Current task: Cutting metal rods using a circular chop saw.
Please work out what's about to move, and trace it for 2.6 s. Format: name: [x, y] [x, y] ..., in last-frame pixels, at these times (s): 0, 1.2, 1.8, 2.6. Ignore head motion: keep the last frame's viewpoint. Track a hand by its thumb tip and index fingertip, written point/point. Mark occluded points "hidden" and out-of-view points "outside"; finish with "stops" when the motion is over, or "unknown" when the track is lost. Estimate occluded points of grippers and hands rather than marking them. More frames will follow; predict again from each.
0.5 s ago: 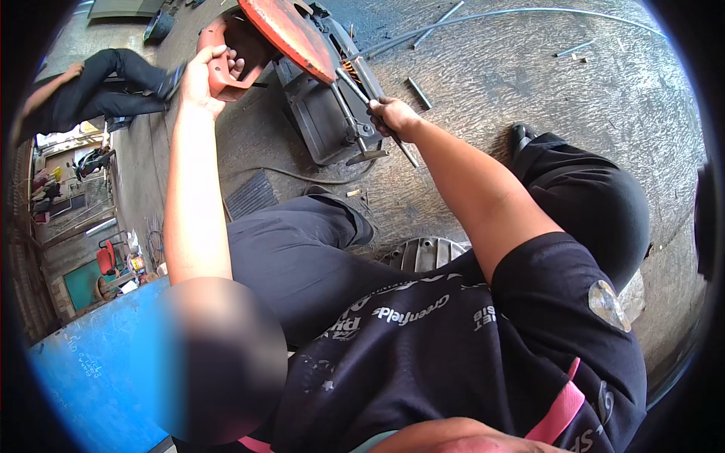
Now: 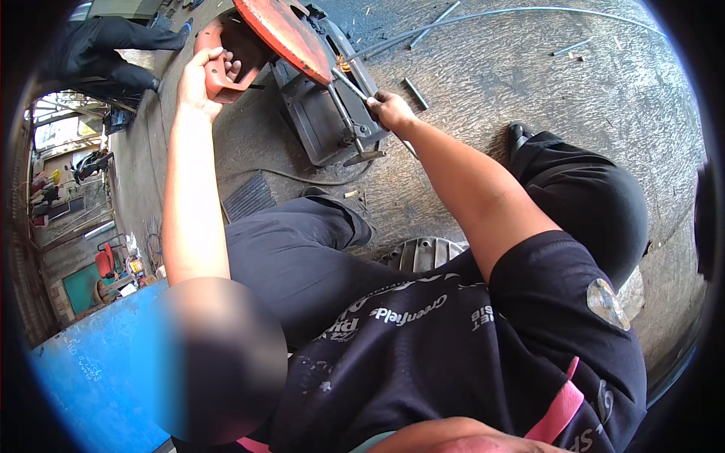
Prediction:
right hand: [365, 102]/[372, 109] [368, 98]/[371, 106] [369, 99]/[365, 112] [375, 92]/[380, 97]

